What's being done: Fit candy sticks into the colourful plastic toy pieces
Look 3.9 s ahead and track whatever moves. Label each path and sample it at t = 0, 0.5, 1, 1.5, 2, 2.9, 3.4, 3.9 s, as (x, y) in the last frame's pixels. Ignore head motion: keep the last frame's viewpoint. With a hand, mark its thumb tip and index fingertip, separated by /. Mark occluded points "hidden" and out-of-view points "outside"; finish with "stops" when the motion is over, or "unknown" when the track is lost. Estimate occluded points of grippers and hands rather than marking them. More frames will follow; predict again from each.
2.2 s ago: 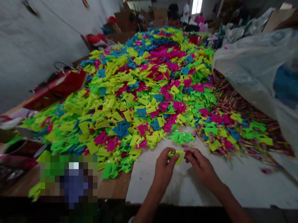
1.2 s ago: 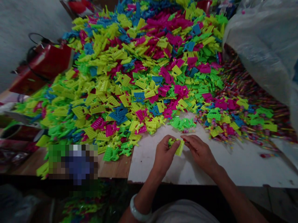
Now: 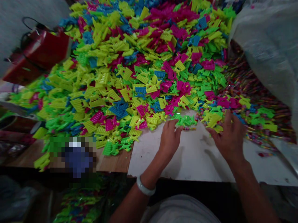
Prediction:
green plastic toy piece: (173, 120) (168, 124) (179, 138) (176, 141) (176, 141) (175, 142) (228, 101) (228, 101)
wrapped candy stick: (188, 129) (189, 130) (186, 147) (186, 139) (186, 139) hidden hidden hidden
left hand: (183, 127)/(180, 122) (175, 123)/(175, 122) (175, 130)/(180, 133) (179, 138)/(176, 138) (179, 137)/(177, 139) (175, 138)/(174, 141) (160, 125)/(156, 117) (161, 127)/(160, 120)
right hand: (205, 130)/(219, 114) (188, 133)/(187, 130) (186, 145)/(183, 143) (187, 143)/(183, 139) (186, 143)/(182, 140) (174, 150)/(180, 141) (212, 123)/(227, 108) (179, 130)/(171, 122)

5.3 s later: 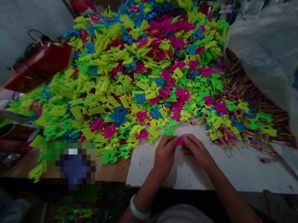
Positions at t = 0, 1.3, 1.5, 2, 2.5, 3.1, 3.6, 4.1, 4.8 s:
pink plastic toy piece: (179, 141) (178, 155) (178, 155) (178, 155) (176, 151) (177, 155) (177, 149) (181, 151) (184, 151)
wrapped candy stick: (185, 143) (184, 149) (184, 149) (183, 153) (182, 153) (185, 158) (186, 152) (192, 154) (190, 151)
left hand: (176, 144)/(180, 139) (181, 147)/(180, 149) (180, 146)/(180, 148) (178, 145)/(177, 148) (175, 143)/(176, 146) (177, 146)/(176, 150) (181, 142)/(177, 144) (182, 142)/(181, 147) (182, 140)/(183, 144)
right hand: (186, 137)/(182, 138) (184, 159)/(180, 146) (178, 165)/(180, 146) (175, 162)/(178, 144) (179, 159)/(179, 139) (195, 114)/(192, 113) (279, 129)/(277, 128) unknown

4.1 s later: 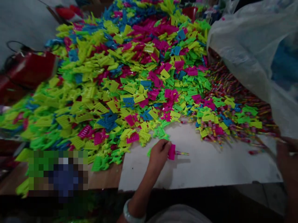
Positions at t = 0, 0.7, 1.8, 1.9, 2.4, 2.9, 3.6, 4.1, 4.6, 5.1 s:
yellow plastic toy piece: hidden hidden (171, 131) (174, 132) (174, 151) (172, 155) (175, 155) (171, 155) (176, 145) (216, 100)
wrapped candy stick: hidden hidden (180, 128) (184, 131) (179, 144) (176, 148) (179, 153) hidden hidden hidden
left hand: (172, 143)/(171, 148) (171, 141)/(174, 144) (167, 131)/(166, 124) (167, 132)/(166, 126) (171, 147)/(174, 149) (170, 146)/(171, 151) (171, 147)/(173, 150) (167, 147)/(170, 150) (168, 139)/(169, 137) (170, 125)/(169, 119)

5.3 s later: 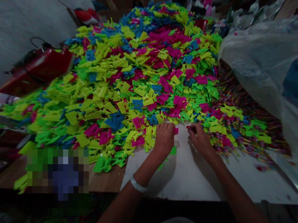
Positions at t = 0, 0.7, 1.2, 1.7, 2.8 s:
pink plastic toy piece: (175, 131) (183, 150) (180, 158) (180, 156) (178, 153)
wrapped candy stick: (190, 127) (191, 150) (189, 152) (188, 152) hidden
left hand: (174, 131)/(175, 131) (177, 145)/(179, 152) (181, 153)/(177, 150) (181, 151)/(178, 152) (177, 147)/(176, 148)
right hand: (188, 130)/(188, 128) (185, 154)/(183, 153) (190, 156)/(186, 150) (188, 156)/(184, 151) (179, 161)/(180, 142)

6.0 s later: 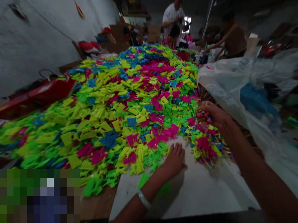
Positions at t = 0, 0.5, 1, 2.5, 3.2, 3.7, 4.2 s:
green plastic toy piece: hidden (166, 187) (168, 182) (175, 176) (173, 180) (172, 189) (172, 187)
wrapped candy stick: hidden hidden (181, 176) (181, 174) (179, 172) (175, 179) hidden
left hand: (188, 168)/(184, 151) (170, 169)/(171, 157) (165, 180)/(161, 170) (170, 170)/(173, 173) (173, 175)/(175, 176) (172, 177)/(173, 182) (171, 176)/(172, 182)

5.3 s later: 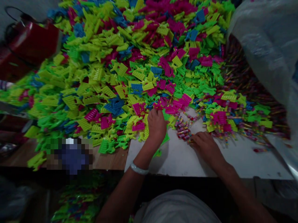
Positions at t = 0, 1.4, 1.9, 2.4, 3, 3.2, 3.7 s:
green plastic toy piece: hidden (182, 146) (182, 150) (181, 151) stops
wrapped candy stick: (192, 141) (188, 139) (187, 142) (184, 143) hidden hidden hidden
left hand: (167, 121)/(161, 113) (185, 140)/(183, 143) (184, 141)/(182, 145) (184, 143)/(181, 146) (179, 144)/(178, 146) (178, 144)/(177, 147) (181, 142)/(179, 146)
right hand: (194, 141)/(193, 140) (190, 144)/(186, 138) (188, 151)/(185, 142) (181, 161)/(183, 145) (178, 158)/(179, 146) (177, 159)/(178, 148) (179, 158)/(183, 149)

